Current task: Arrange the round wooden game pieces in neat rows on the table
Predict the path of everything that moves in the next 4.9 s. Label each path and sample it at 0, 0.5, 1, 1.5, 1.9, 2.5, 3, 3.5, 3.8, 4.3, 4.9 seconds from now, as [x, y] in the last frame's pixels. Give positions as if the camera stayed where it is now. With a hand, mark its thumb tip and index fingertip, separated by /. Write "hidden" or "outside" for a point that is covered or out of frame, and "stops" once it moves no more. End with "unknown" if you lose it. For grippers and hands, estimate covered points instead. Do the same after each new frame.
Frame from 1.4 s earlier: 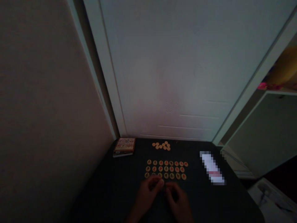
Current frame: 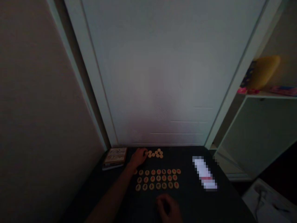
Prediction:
round wooden game piece: [146, 153] [154, 172] [156, 197] stops
left hand: [148, 152]/[148, 148] [154, 173]/[155, 169] [157, 198]/[159, 195] [157, 199]/[158, 195] [156, 197]/[158, 196] [159, 204]/[160, 196] [158, 201]/[160, 194] [157, 197]/[158, 198] [157, 196]/[157, 199] [159, 200]/[158, 198] [158, 198]/[160, 195]
right hand: [158, 200]/[156, 201] [160, 199]/[159, 194] [158, 201]/[157, 200] [158, 199]/[158, 199] [156, 202]/[156, 199] [159, 199]/[159, 197] [159, 198]/[159, 196] [158, 200]/[157, 199] stops

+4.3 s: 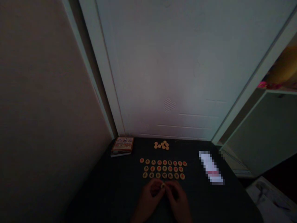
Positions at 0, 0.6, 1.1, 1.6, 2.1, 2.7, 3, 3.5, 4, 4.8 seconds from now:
round wooden game piece: [163, 185] [164, 185] [164, 186] [164, 186] [164, 186] [164, 187] [164, 187] [151, 177] [141, 168] [141, 168]
left hand: [166, 188]/[165, 186] [165, 186]/[166, 184] [166, 190]/[166, 185] [166, 187]/[166, 187] [164, 187]/[166, 184] [164, 186]/[166, 185] [164, 187]/[166, 184] [165, 186]/[165, 185] [142, 166]/[142, 165] [140, 157]/[141, 157]

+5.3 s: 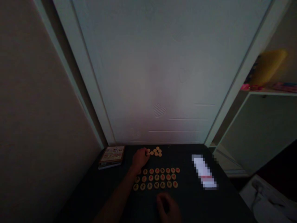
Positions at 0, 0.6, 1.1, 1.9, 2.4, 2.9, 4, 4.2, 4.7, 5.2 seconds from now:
round wooden game piece: [148, 154] [150, 194] [153, 199] [151, 201] stops
left hand: [149, 154]/[149, 154] [153, 197]/[154, 193] [154, 200]/[156, 197] [156, 202]/[154, 201] [153, 198]/[154, 199] [154, 200]/[154, 201] stops
right hand: [158, 197]/[156, 200] [156, 202]/[155, 196] stops

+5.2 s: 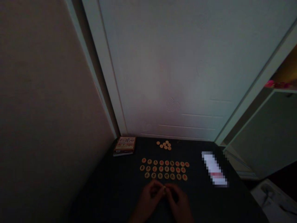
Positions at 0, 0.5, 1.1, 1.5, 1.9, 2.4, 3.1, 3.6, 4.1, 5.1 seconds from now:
round wooden game piece: [164, 188] [164, 189] [164, 189] [164, 189] [164, 190] [164, 194] [141, 176] stops
round wooden game piece: [158, 143] [158, 143] [158, 143] [158, 143] [158, 143] [158, 143] [158, 143] [158, 143] [158, 143] [165, 175]
left hand: [165, 189]/[164, 190] [166, 189]/[164, 190] [166, 191]/[166, 190] [166, 192]/[167, 188] [168, 193]/[167, 189] [167, 196]/[168, 192] [142, 179]/[143, 174] [140, 178]/[141, 172] [148, 161]/[150, 156] [164, 175]/[167, 172]

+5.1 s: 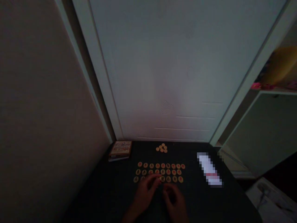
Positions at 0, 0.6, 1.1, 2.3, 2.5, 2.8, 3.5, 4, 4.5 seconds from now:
round wooden game piece: [160, 178] [159, 189] [159, 189] [162, 190] [161, 192] [161, 190] [160, 189] [160, 189] hidden
left hand: [159, 178]/[162, 175] [161, 193]/[163, 188] [160, 190]/[161, 189] [162, 196]/[165, 190] [162, 194]/[165, 189] [161, 193]/[164, 187] [160, 189]/[163, 186] [162, 192]/[164, 185] [161, 188]/[162, 189]
right hand: [163, 191]/[163, 187] [162, 192]/[161, 191] [161, 193]/[160, 192] [161, 190]/[162, 190] [163, 191]/[162, 193] [163, 191]/[161, 190] stops

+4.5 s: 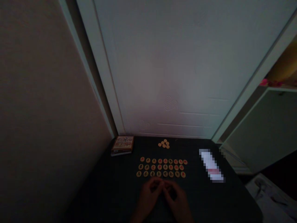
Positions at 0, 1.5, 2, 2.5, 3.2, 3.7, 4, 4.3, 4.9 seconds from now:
round wooden game piece: [168, 147] [168, 147] [168, 147] [168, 147] [167, 146] [167, 147] [163, 172] hidden hidden
left hand: [164, 183]/[165, 184] [140, 157]/[140, 158] [135, 157]/[136, 157] [134, 160]/[134, 158] [136, 161]/[137, 159] [130, 163]/[130, 161] [150, 183]/[152, 181] [161, 187]/[161, 183] [161, 192]/[162, 185]

